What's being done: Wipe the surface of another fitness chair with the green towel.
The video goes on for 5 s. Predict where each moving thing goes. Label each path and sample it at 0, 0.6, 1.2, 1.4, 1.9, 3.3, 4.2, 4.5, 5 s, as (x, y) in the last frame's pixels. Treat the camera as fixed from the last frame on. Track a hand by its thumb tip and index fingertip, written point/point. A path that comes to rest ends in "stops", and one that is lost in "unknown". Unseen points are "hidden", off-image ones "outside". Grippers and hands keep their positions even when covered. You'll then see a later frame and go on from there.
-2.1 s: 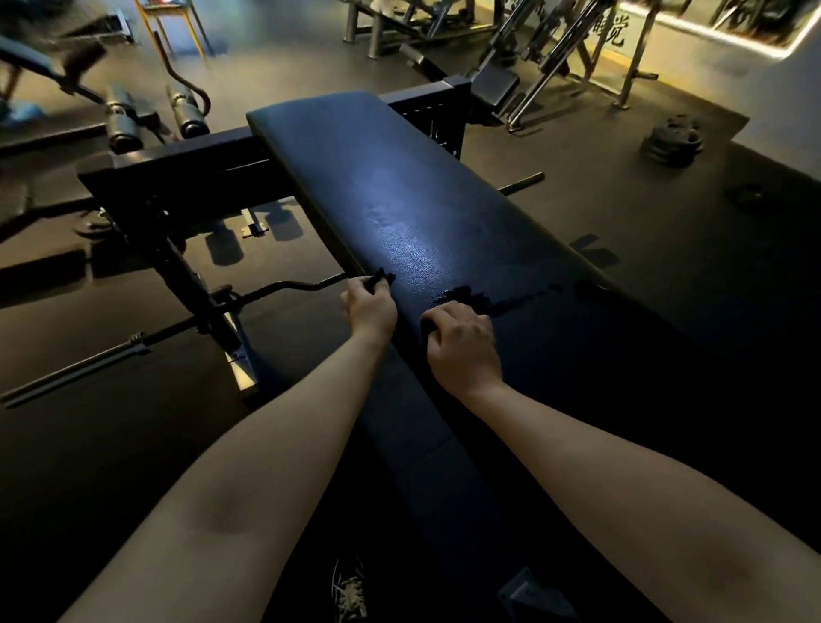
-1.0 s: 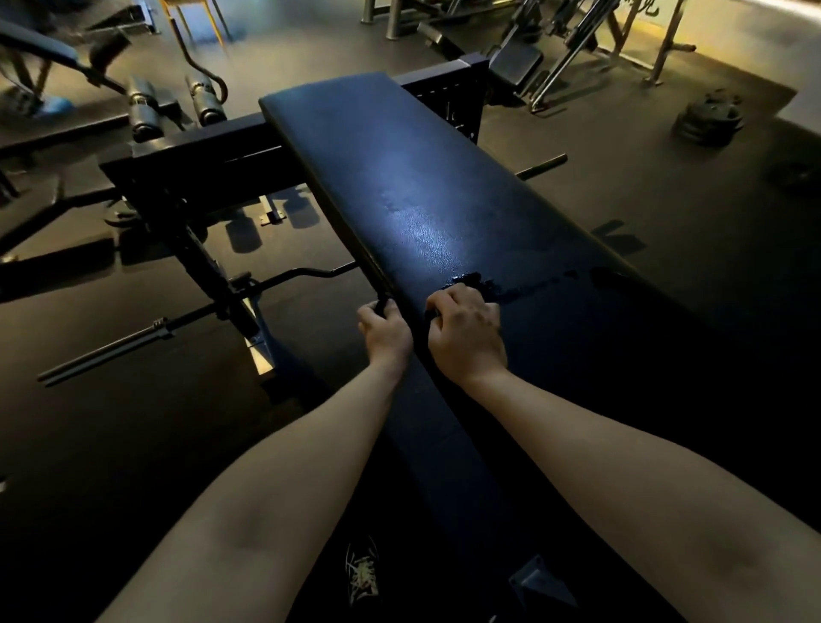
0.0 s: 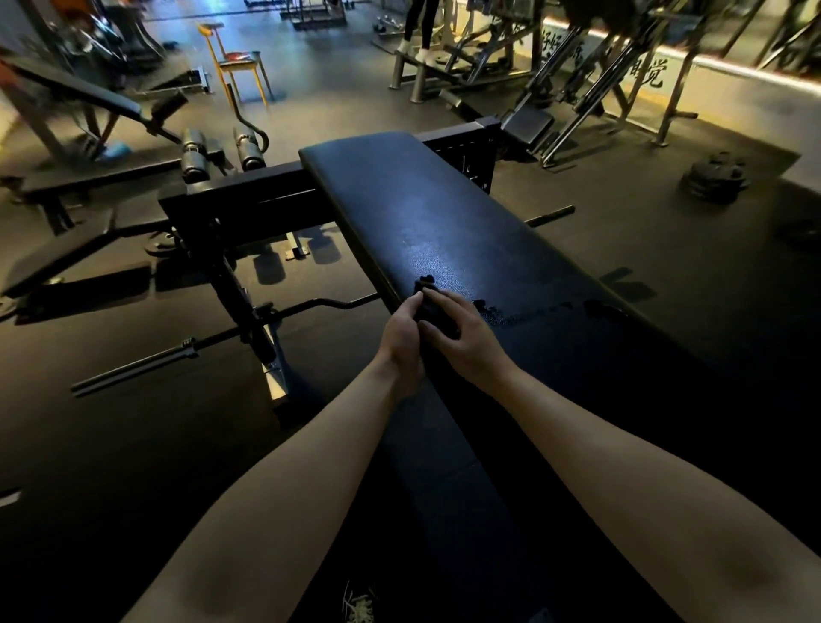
small dark green towel: (434, 308) (477, 292) (475, 285) (437, 286) (472, 281) (473, 325) (483, 278) (533, 275) (538, 253)
left hand: (422, 300)/(450, 305) (449, 345)/(405, 328) (445, 348)/(403, 329) (446, 347)/(404, 327) (447, 344)/(406, 327) (460, 335)/(449, 306) (503, 313)/(474, 279) (525, 296)/(498, 262) (530, 288)/(513, 257)
right hand: (423, 328)/(425, 293) (476, 303)/(472, 295) (480, 296)/(471, 284) (440, 296)/(435, 292) (479, 292)/(467, 281) (479, 337)/(462, 312) (484, 282)/(477, 268) (543, 273)/(526, 265) (533, 268)/(528, 249)

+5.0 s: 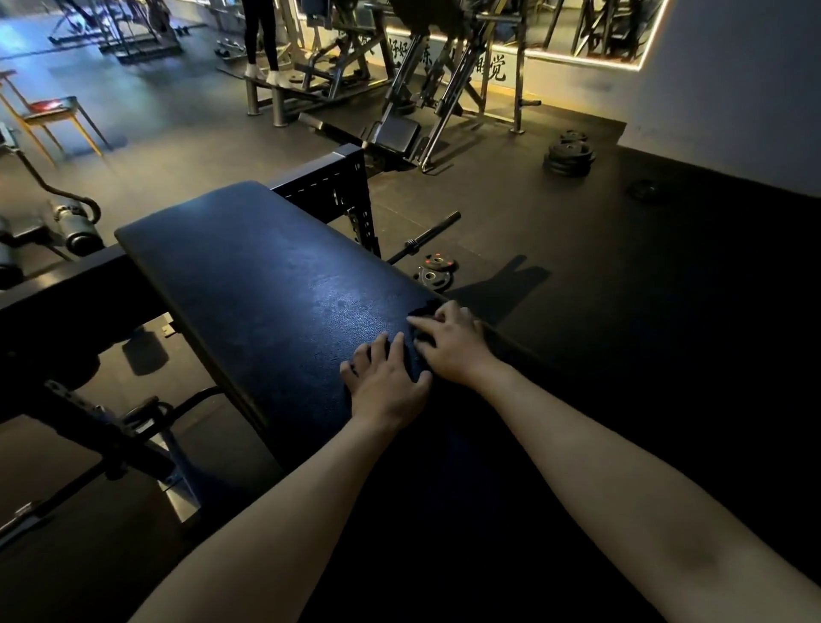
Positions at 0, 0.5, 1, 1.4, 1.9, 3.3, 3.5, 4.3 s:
small dark green towel: (426, 319) (448, 297) (495, 320) (485, 309) (479, 317) (519, 348) (481, 360) (550, 379)
left hand: (426, 367)/(399, 330) (438, 359)/(424, 327) (455, 358)/(445, 327) (456, 360)/(446, 328) (465, 368)/(457, 335) (453, 422)/(421, 381) (452, 426)/(423, 383) (482, 468)/(445, 422)
right hand: (424, 338)/(414, 314) (453, 298)/(447, 288) (502, 322)/(496, 315) (480, 320)/(469, 315) (476, 329)/(473, 309) (494, 366)/(510, 352) (474, 378)/(471, 371) (537, 394)/(530, 383)

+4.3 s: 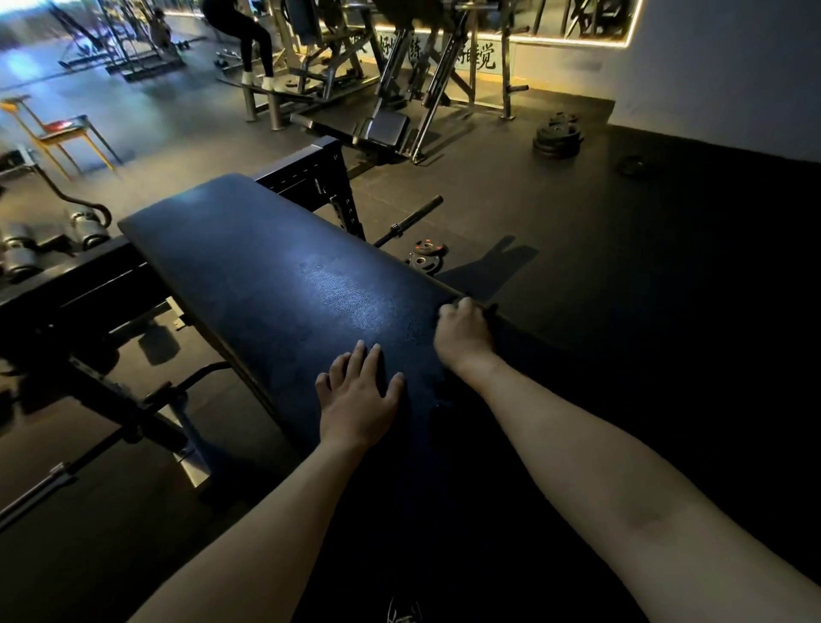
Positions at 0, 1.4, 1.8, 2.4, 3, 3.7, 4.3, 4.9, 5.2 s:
small dark green towel: (462, 307) (476, 298) (371, 362) (348, 341) (330, 326) (305, 357) (274, 382) (337, 358) (267, 409)
left hand: (397, 372)/(372, 343) (399, 371)/(371, 340) (366, 389)/(341, 347) (326, 383)/(281, 355) (323, 383)/(274, 354) (318, 405)/(255, 375) (314, 414)/(251, 397) (317, 423)/(267, 401) (262, 428)/(267, 402)
right hand: (449, 318)/(449, 313) (481, 322)/(469, 305) (381, 358)/(366, 343) (354, 355)/(348, 339) (334, 333)/(328, 323) (313, 363)/(299, 356) (282, 383)/(263, 385) (343, 369)/(332, 367) (268, 419)/(260, 415)

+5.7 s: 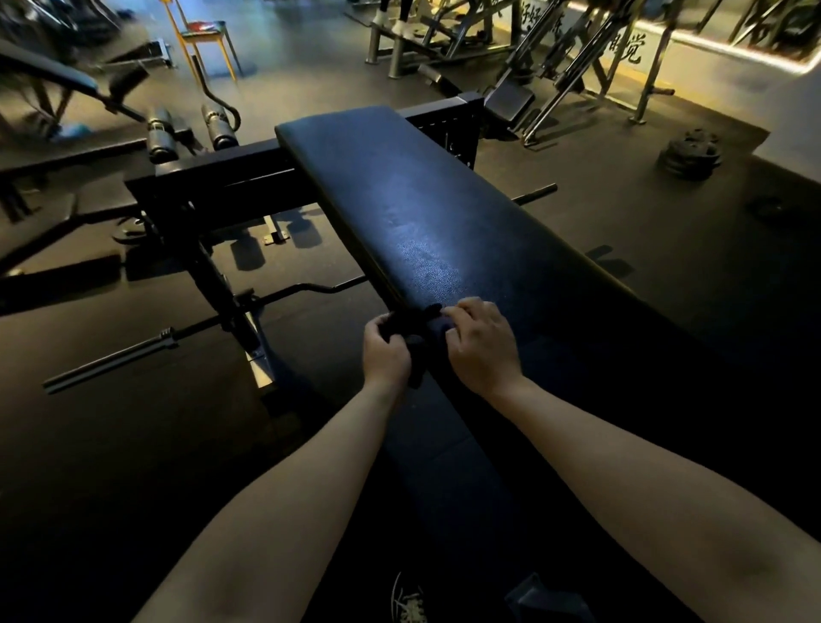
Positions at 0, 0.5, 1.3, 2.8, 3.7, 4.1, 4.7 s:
small dark green towel: (407, 330) (400, 319) (422, 363) (414, 360) (456, 420) (432, 363) (503, 449)
left hand: (401, 338)/(396, 318) (414, 316)/(403, 315) (440, 363)/(415, 358) (426, 354)/(411, 358) (458, 426)/(452, 428) (437, 359)/(423, 368) (513, 451)/(499, 449)
right hand: (451, 331)/(446, 319) (453, 334)/(445, 330) (494, 381)/(482, 368) (510, 399)/(489, 383) (506, 397)/(491, 379) (505, 396)/(490, 374) (523, 422)/(502, 403)

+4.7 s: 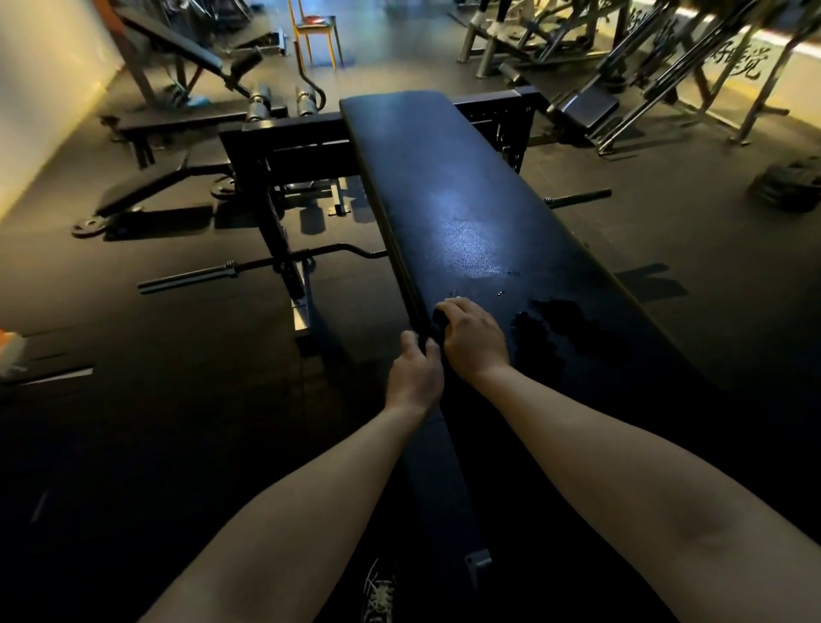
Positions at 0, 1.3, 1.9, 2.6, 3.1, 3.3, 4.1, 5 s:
small dark green towel: (425, 339) (447, 274) (510, 271) (464, 280) (476, 282) (415, 307) (507, 283) (574, 267)
left hand: (429, 338)/(424, 342) (441, 310)/(405, 293) (435, 314)/(402, 295) (435, 314)/(402, 295) (437, 310)/(401, 292) (454, 328)/(423, 309) (445, 334)/(406, 313) (481, 313)/(461, 280)
right hand: (449, 326)/(438, 312) (457, 278)/(441, 265) (514, 277)/(499, 266) (471, 286)/(454, 278) (480, 287)/(469, 276) (416, 299)/(400, 287) (514, 291)/(497, 278) (583, 276)/(561, 261)

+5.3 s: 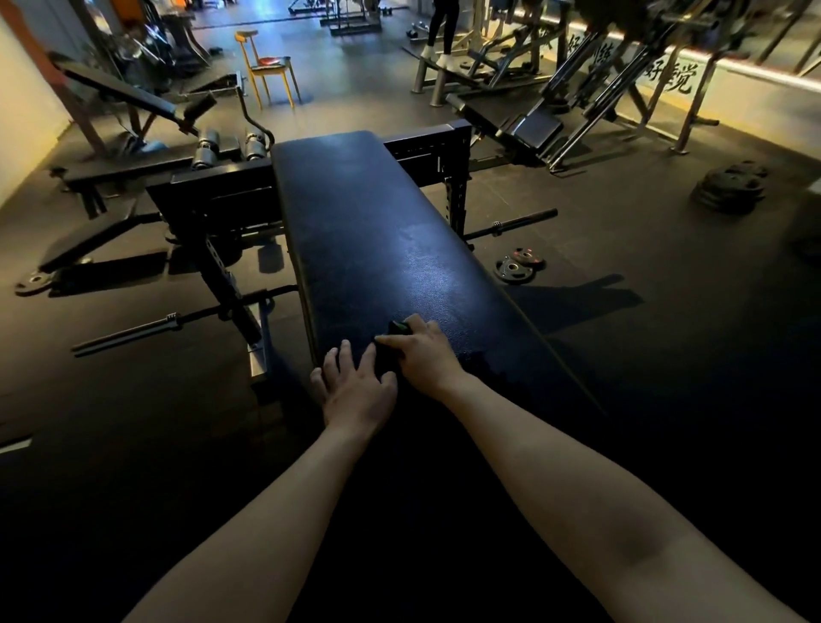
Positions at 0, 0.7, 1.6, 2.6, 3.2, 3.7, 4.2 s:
small dark green towel: (394, 340) (489, 333) (451, 367) (477, 371) (455, 379) (532, 376) (570, 367)
left hand: (387, 370)/(371, 340) (451, 375)/(425, 342) (475, 400)/(427, 342) (478, 402)/(432, 342) (473, 402)/(439, 344) (481, 405)/(442, 344) (476, 415)/(439, 345)
right hand: (395, 350)/(377, 337) (497, 344)/(477, 325) (455, 361)/(435, 345) (491, 372)/(466, 355) (471, 372)/(450, 356) (544, 382)/(527, 362) (583, 385)/(569, 355)

